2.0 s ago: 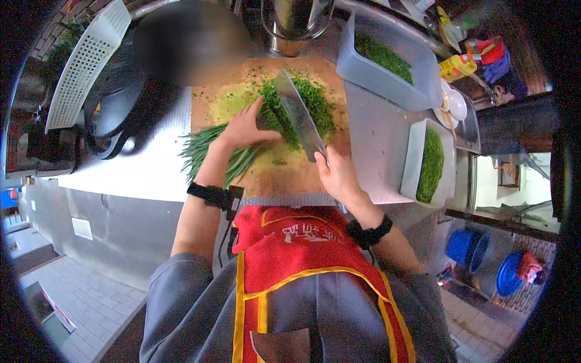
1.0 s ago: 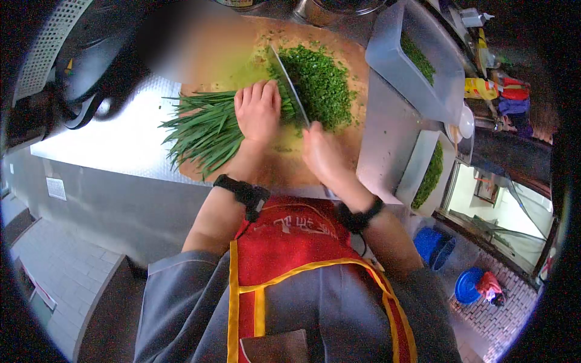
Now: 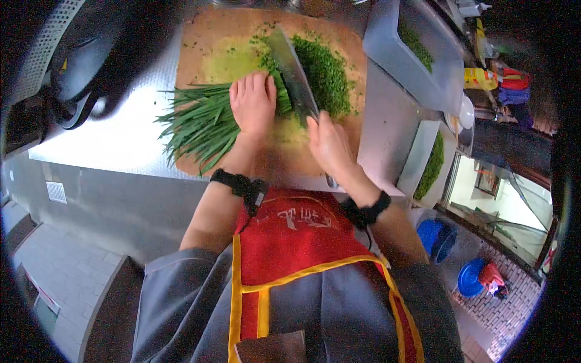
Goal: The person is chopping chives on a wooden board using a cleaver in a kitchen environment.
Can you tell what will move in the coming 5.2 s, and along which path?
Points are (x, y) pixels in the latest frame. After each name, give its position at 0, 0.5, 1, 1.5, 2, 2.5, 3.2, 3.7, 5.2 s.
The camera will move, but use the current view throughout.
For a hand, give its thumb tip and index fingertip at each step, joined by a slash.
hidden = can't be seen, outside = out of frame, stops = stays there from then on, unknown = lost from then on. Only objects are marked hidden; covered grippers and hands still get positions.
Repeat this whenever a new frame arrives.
steel cleaver: (294, 77) (298, 94) (302, 85) (287, 77) (295, 97) (305, 81) (297, 73) (284, 90) (278, 80)
right hand: (309, 119)/(317, 123) (312, 139)/(322, 146) (319, 133)/(328, 139) (299, 120)/(307, 126) (311, 143)/(320, 149) (312, 132)/(322, 129) (308, 121)/(314, 127) (296, 131)/(304, 136) (290, 118)/(298, 123)

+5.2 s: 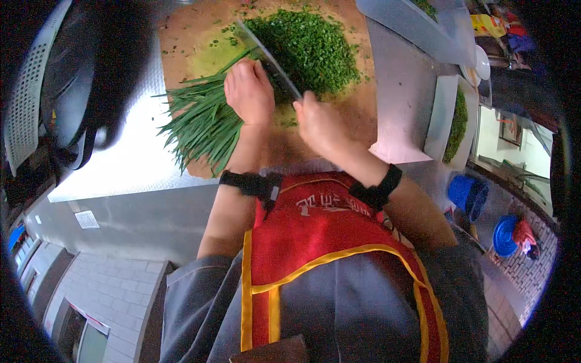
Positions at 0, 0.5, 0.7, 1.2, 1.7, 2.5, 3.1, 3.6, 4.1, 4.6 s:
steel cleaver: (271, 63) (288, 87) (271, 71) (291, 70) (281, 85) (279, 65) (270, 72) (276, 90) (274, 75) (257, 72)
bunch of long chives: (213, 111) (211, 112) (210, 112) (204, 114) (207, 124) stops
left hand: (256, 61)/(252, 64) (256, 64)/(251, 66) (256, 63)/(251, 66) (249, 60)/(242, 61) (244, 73)/(240, 74) (244, 74)/(238, 72) (247, 78)/(242, 79) (245, 76)/(239, 76) stops
right hand: (293, 101)/(304, 104) (316, 132)/(329, 136) (297, 117)/(308, 120) (310, 111)/(320, 113) (315, 138)/(324, 137) (307, 121)/(316, 120) (292, 111)/(304, 109) (305, 136)/(315, 134) (308, 127)/(320, 125) (288, 115)/(299, 116)

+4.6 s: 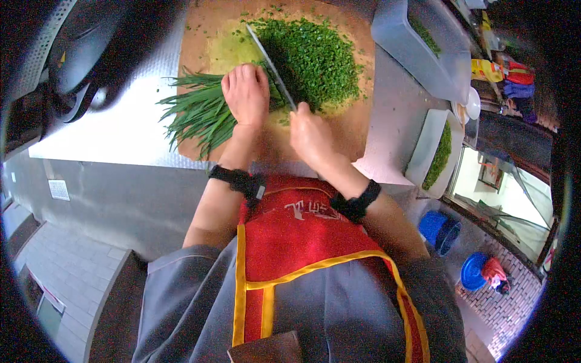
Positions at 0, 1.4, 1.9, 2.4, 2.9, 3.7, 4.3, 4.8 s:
steel cleaver: (272, 69) (297, 81) (270, 68) (282, 88) (285, 81) (280, 88) (285, 78) (269, 73)
right hand: (291, 114)/(301, 118) (317, 132)/(326, 136) (290, 117)/(299, 120) (307, 138)/(316, 140) (307, 132)/(318, 134) (305, 137)/(313, 139) (306, 126)/(315, 130) (287, 113)/(297, 116)

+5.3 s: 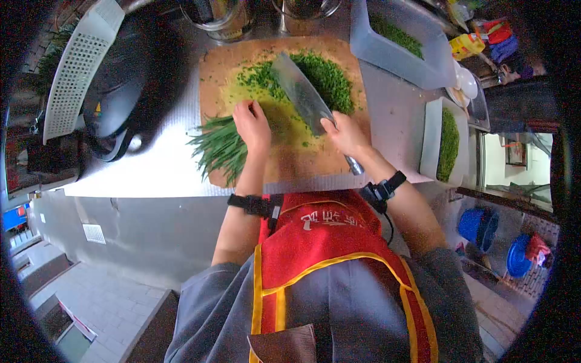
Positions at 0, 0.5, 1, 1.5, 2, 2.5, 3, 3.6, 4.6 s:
steel cleaver: (303, 94) (300, 90) (296, 93) (303, 94) (290, 102) (308, 115) (296, 141) (277, 106) (273, 109)
bunch of long chives: (229, 142) (230, 135) (230, 135) (233, 139) (233, 130) (236, 130) (231, 137) (229, 138) (226, 141)
left hand: (255, 102)/(252, 103) (247, 97)/(240, 97) (238, 92)/(236, 92) (264, 140)/(250, 103) (267, 133)/(245, 94) (246, 98)/(243, 98) (252, 107)/(250, 105) stops
right hand: (322, 121)/(330, 127) (320, 125)/(329, 132) (317, 129)/(326, 134) (328, 130)/(335, 133) (315, 138)/(322, 137) (344, 151)/(351, 150) (333, 170)/(337, 165) (306, 141)/(316, 142) (301, 139)/(310, 137)

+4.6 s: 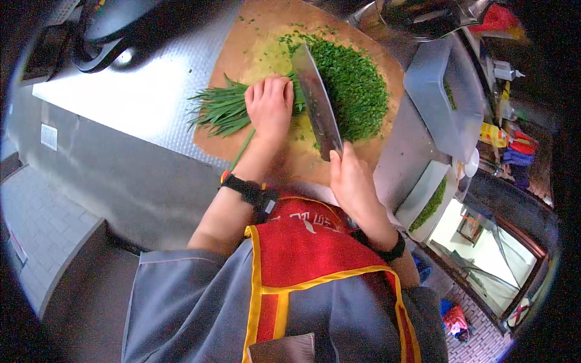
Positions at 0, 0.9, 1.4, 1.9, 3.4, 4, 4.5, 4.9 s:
steel cleaver: (317, 102) (310, 93) (317, 98) (321, 79) (311, 93) (311, 88) (293, 87) (305, 113)
right hand: (333, 152)/(339, 153) (323, 139)/(330, 144) (331, 152)/(339, 155) (331, 134)/(337, 138) (327, 147)/(335, 148) (326, 135)/(333, 139) (311, 130)/(318, 131) (323, 160)/(331, 165)

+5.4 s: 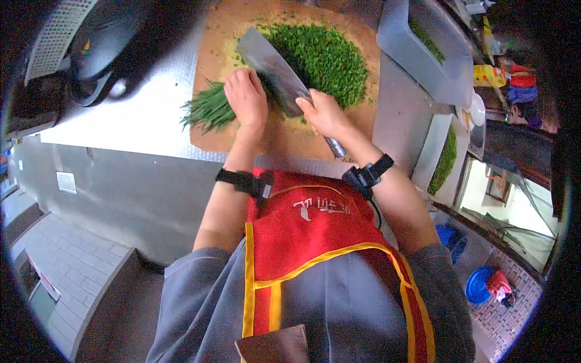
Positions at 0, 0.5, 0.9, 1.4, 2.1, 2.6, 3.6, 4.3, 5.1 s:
steel cleaver: (274, 73) (329, 60) (368, 65) (363, 68) (382, 124) (370, 98) (352, 81) (402, 74) (479, 56)
pile of chopped chives: (318, 65) (317, 60) (318, 65) (318, 65) (318, 65) (318, 65) (327, 69) (393, 67) (455, 48)
left hand: (252, 73)/(248, 75) (246, 67)/(243, 68) (246, 68)/(244, 60) (322, 38)/(359, 60) (345, 38)/(350, 49) (308, 42)/(291, 30) (316, 49)/(307, 32) (305, 26)/(292, 14) (344, 26)/(333, 13)
right hand: (298, 101)/(306, 107) (343, 98)/(346, 109) (381, 100)/(377, 114) (384, 100)/(369, 129) (389, 154)/(380, 168) (374, 125)/(369, 137) (356, 102)/(351, 118) (417, 103)/(406, 117) (476, 74)/(474, 79)

